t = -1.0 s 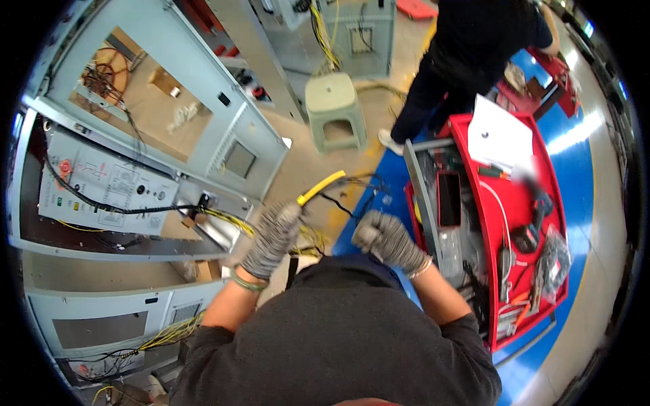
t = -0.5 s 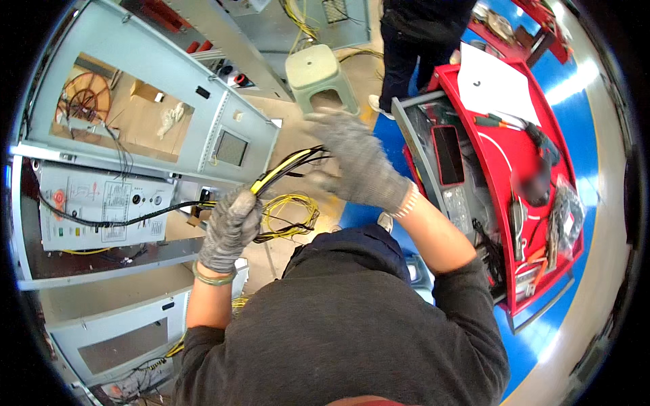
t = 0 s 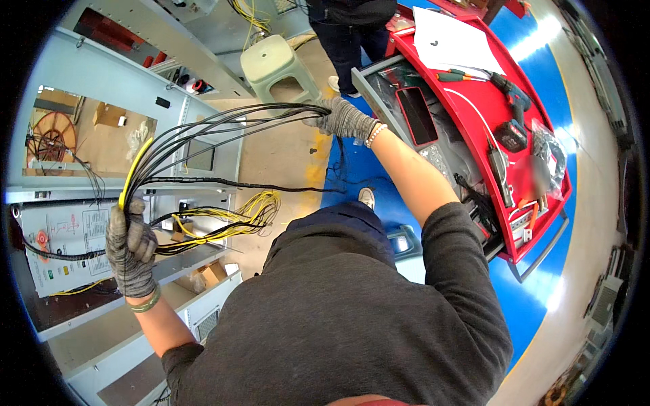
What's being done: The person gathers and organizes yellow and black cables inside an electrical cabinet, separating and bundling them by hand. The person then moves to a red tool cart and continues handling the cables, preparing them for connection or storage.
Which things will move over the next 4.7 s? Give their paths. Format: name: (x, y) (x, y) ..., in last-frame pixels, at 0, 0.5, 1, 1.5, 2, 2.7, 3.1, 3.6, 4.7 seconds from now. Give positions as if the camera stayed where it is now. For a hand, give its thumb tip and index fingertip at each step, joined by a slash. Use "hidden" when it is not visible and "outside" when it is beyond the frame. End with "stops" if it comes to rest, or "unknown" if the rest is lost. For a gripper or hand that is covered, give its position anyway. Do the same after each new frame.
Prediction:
bundle of yellow and black cables: (137, 173) (124, 158) (157, 160) (223, 137) (328, 151) (352, 149) (352, 150) (355, 146) (356, 155)
metal pliers with brown handles: (539, 183) (539, 183) (539, 183) (539, 183) (539, 183) (539, 183) (545, 179) (560, 192) hidden
left hand: (113, 213)/(137, 200) (107, 203)/(126, 189) (131, 195)/(142, 189) (186, 172)/(197, 173) (294, 171)/(301, 180) (336, 162)/(343, 170) (336, 161)/(343, 171) (339, 162)/(346, 170) (346, 169)/(354, 178)
right hand: (304, 126)/(316, 123) (344, 133)/(347, 132) (384, 150)/(386, 143) (493, 150)/(491, 148) (523, 115)/(526, 111) (536, 210)/(548, 209) (542, 189)/(551, 190) (549, 186)/(543, 187) (513, 122)/(513, 115)

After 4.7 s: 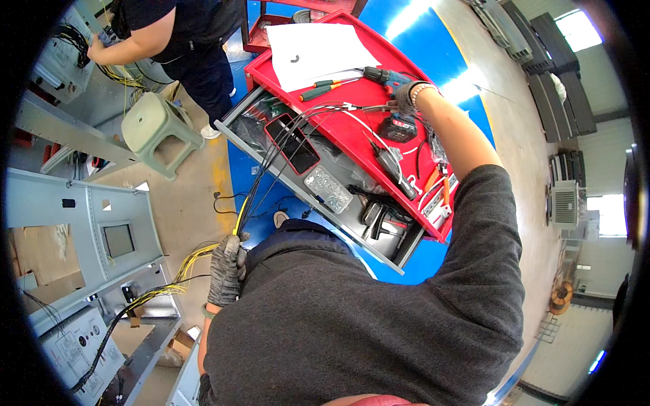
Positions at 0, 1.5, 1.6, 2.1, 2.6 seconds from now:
bundle of yellow and black cables: (242, 215) (228, 232) (199, 239) (109, 312) (183, 298)
left hand: (234, 239)/(246, 240) (212, 256)/(222, 257) (189, 263)/(191, 266) (116, 317)/(121, 314) (162, 295)/(168, 264)
right hand: (398, 111)/(397, 103) (371, 87)/(360, 89) (384, 81)/(375, 82) (347, 91)/(336, 119) (147, 223)/(157, 264)

